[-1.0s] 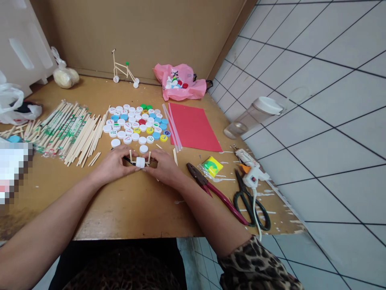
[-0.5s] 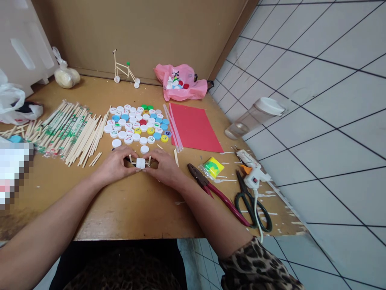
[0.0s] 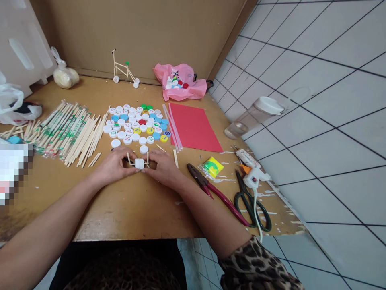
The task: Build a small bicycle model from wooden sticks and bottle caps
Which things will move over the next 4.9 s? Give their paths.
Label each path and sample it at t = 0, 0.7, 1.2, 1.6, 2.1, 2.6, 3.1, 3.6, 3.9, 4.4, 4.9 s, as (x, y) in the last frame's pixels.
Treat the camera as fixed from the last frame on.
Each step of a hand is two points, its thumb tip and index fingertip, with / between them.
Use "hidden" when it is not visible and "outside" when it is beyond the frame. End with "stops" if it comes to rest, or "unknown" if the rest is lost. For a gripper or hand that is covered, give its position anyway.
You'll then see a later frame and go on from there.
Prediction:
white bottle-cap wheel with wooden stick fork: (139, 163) (139, 161) (139, 162) (132, 165) (130, 167) (131, 165) (133, 164) (135, 164) (136, 160) stops
short wooden stick: hidden (132, 152) (132, 152) (132, 152) (126, 153) (137, 146) (131, 146) (129, 151) (136, 146) (148, 139) (152, 137)
left hand: (138, 167)/(135, 163) (138, 166)/(134, 163) (138, 167)/(135, 163) (132, 170)/(128, 164) (129, 173)/(127, 166) (130, 170)/(129, 164) (130, 164)/(131, 158) (130, 156)/(132, 155) (133, 156)/(132, 154) (137, 159)/(136, 147) (140, 168)/(143, 149)
right hand: (141, 169)/(142, 164) (140, 167)/(142, 163) (139, 168)/(141, 163) (155, 156)/(150, 150) (134, 148)/(133, 153) (142, 148)/(138, 149) (136, 144)/(136, 144) (139, 149)/(139, 150) (142, 145)/(143, 145) (148, 138)/(152, 137) (153, 136)/(156, 135)

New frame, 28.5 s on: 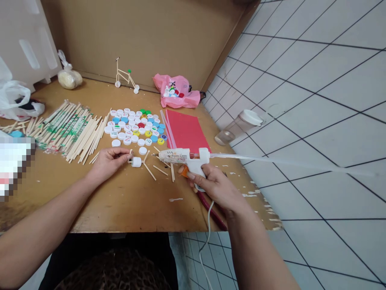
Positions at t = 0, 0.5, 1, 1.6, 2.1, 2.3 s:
short wooden stick: (160, 170) (160, 170) (160, 170) (161, 165) (150, 140) (147, 143)
white hot glue gun: (186, 159) (250, 171) (232, 166) stops
right hand: (184, 171)/(187, 174) (231, 166)/(239, 169) (206, 168)/(203, 170) (168, 166)/(164, 169) (153, 145)/(152, 144) (151, 146)/(150, 147)

